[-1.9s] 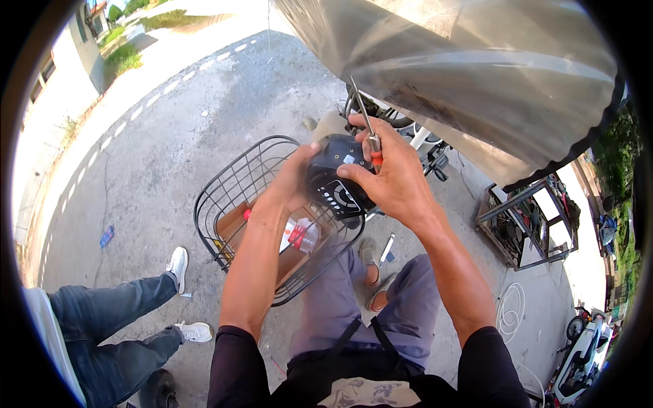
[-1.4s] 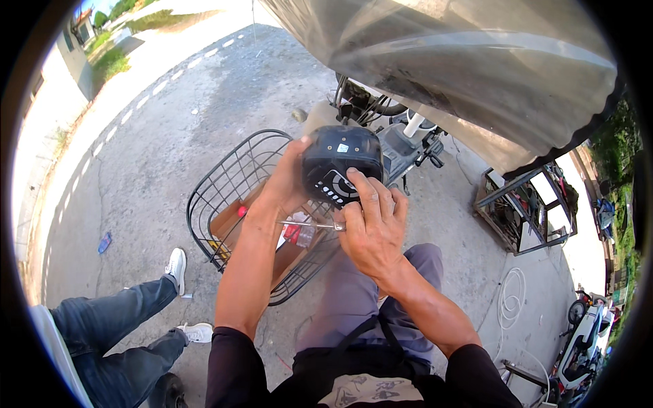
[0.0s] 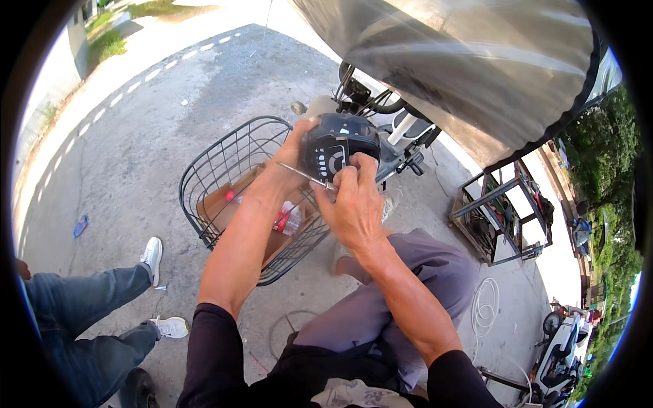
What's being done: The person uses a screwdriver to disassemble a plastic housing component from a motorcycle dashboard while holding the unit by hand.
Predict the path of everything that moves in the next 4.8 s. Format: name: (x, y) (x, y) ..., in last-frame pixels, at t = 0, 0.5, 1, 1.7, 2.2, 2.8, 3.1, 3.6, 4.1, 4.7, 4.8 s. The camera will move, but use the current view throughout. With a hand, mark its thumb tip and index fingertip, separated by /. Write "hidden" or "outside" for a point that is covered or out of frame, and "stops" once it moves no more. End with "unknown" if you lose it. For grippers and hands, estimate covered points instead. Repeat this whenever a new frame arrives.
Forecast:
black display panel with white gauge markings: (334, 160) (329, 162) (350, 158) (356, 128) (362, 151) (358, 143) (366, 157) (354, 162) (348, 164) (338, 188) (338, 190)
red-handled screwdriver: (322, 185) (325, 196) (346, 187) (366, 145) (372, 176) (364, 169) (371, 183) (412, 194) (367, 195) (358, 191) (357, 190)
left hand: (312, 114)/(341, 126) (312, 118)/(334, 130) (313, 118)/(337, 130) (312, 113)/(342, 128) (319, 122)/(342, 130) (313, 113)/(331, 125) (318, 125)/(332, 132) (314, 124)/(324, 132) (305, 121)/(316, 129) (287, 126)/(301, 136) (286, 126)/(300, 136)
right hand: (321, 187)/(342, 182) (348, 185)/(306, 157) (367, 170)/(351, 143) (358, 151)/(369, 109) (364, 171)/(375, 128) (356, 163)/(374, 122) (360, 177)/(383, 134) (387, 186)/(401, 168) (359, 200)/(359, 201) (354, 198)/(353, 197) (354, 196)/(353, 195)

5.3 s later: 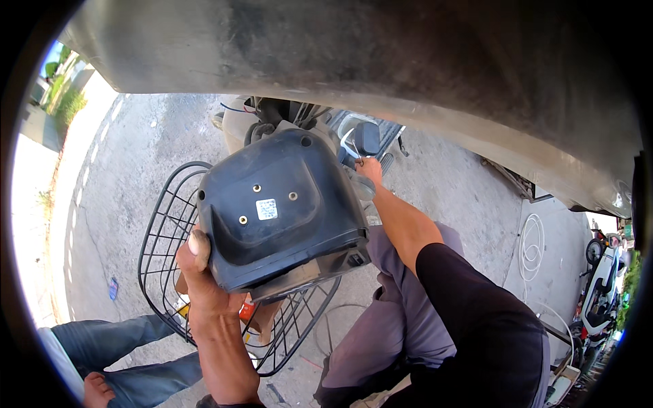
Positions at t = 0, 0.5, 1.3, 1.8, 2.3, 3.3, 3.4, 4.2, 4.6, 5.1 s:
black plastic dashboard housing: (281, 211) (276, 214) (291, 190) (292, 194) (294, 189) (301, 187) stops
black display panel with white gauge markings: (309, 273) (302, 279) (330, 215) (326, 218) (324, 243) (357, 220) (356, 216) (360, 212) stops
red-handled screwdriver: (357, 158) (368, 183) (417, 315) (318, 315) (327, 314) (320, 288) (314, 285) (312, 284) (319, 283) (305, 280)
left hand: (182, 229)/(227, 203) (197, 234)/(237, 207) (208, 192)/(273, 157) (218, 190)/(269, 160) (223, 193)/(273, 165) (243, 196)/(287, 171) (246, 194)/(287, 173) (244, 198)/(287, 173) stops
right hand: (356, 163)/(356, 161) (353, 163)/(356, 160) (380, 291)/(393, 288) (329, 291)/(318, 293) (307, 287)/(297, 295) (325, 261)/(312, 260) (323, 261)/(311, 259) (321, 261)/(309, 257) (321, 265)/(312, 258) (316, 262)/(311, 260)

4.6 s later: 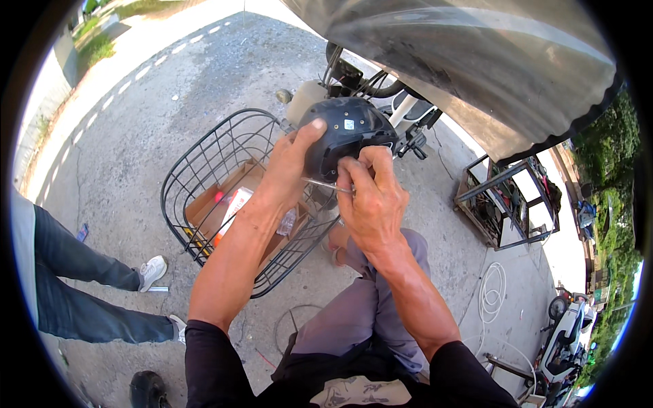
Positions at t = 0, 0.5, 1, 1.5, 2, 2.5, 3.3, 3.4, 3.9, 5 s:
black display panel with white gauge markings: (380, 143) (382, 140) (379, 142) (376, 147) (368, 158) (364, 157) (364, 160) stops
red-handled screwdriver: (342, 189) (335, 182) (341, 188) (343, 198) (414, 212) (413, 193) (380, 162) (380, 161) (375, 163) (371, 164)
right hand: (345, 179)/(346, 164) (345, 172)/(346, 163) (348, 174)/(347, 162) (348, 178)/(345, 162) (396, 217)/(397, 198) (424, 211)/(422, 185) (400, 169)/(395, 155) (399, 169)/(396, 155) (394, 171)/(392, 157) (395, 173)/(392, 162)

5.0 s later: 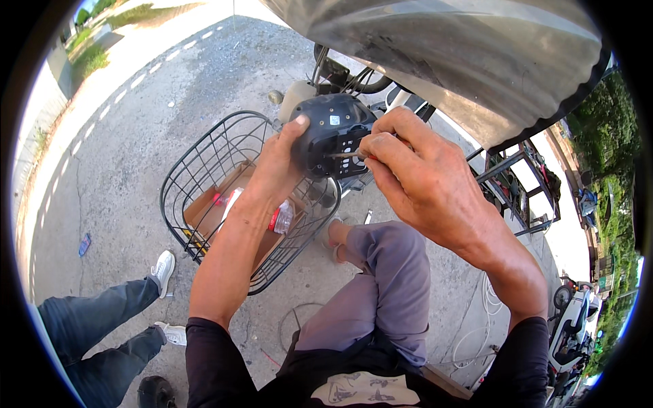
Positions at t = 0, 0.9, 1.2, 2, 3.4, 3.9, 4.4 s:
black plastic dashboard housing: (333, 133) (328, 132) (326, 131) (322, 132) (322, 134) stops
right hand: (382, 163)/(377, 153) (377, 159)/(367, 148) (370, 152)/(368, 140) (373, 173)/(368, 145) (366, 158)/(358, 137) (358, 161)/(350, 134) (362, 165)/(350, 140)

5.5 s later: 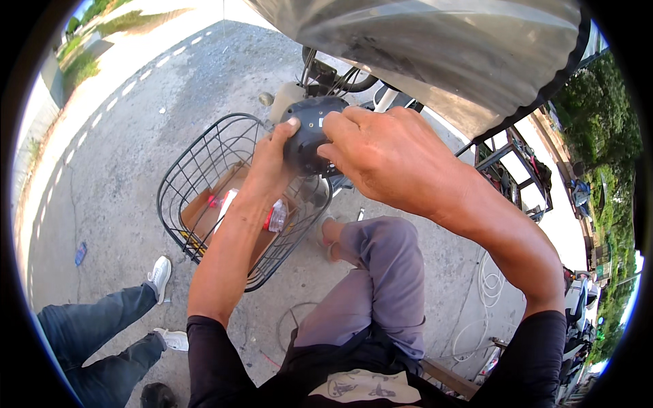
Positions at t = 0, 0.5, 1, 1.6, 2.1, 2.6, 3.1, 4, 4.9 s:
black plastic dashboard housing: (307, 134) (293, 133) (288, 149) (303, 124) (314, 105) (305, 119) (294, 137) (309, 133) (324, 131)
black display panel with white gauge markings: hidden hidden hidden hidden hidden hidden hidden (311, 148) (342, 148)
red-handled screwdriver: hidden hidden hidden hidden hidden hidden hidden (393, 193) (349, 169)
left hand: (292, 119)/(306, 122) (292, 123)/(303, 120) (274, 122)/(294, 120) (276, 131)/(275, 122) (261, 134)/(265, 129) (266, 131)/(278, 129) (283, 114)/(305, 122) (265, 113)/(297, 120) (296, 116)/(315, 115)
right hand: (349, 156)/(345, 135) (335, 158)/(337, 139) (345, 158)/(338, 137) (333, 163)/(328, 144) unknown

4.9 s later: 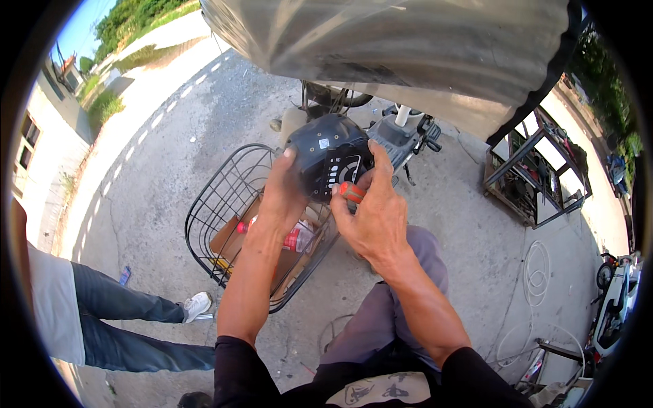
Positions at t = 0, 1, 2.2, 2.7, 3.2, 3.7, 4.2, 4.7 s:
black display panel with white gauge markings: (342, 171) (339, 163) (353, 170) (359, 177) (356, 182) (356, 184) (362, 185) (362, 187)
red-handled screwdriver: (351, 192) (353, 184) (369, 195) (373, 205) (373, 212) (369, 215) (374, 216) (374, 217)
left hand: (290, 146)/(317, 138) (283, 143)/(312, 142) (290, 143)/(312, 145) (302, 154)/(316, 145) (302, 157)/(314, 145) (302, 159)/(314, 145) stops
right hand: (337, 192)/(375, 141) (349, 191)/(347, 142) (376, 186)/(343, 155) (379, 186)/(350, 165) (374, 187)/(352, 169) (368, 188)/(351, 178) (373, 192)/(358, 177) (369, 195)/(358, 179)

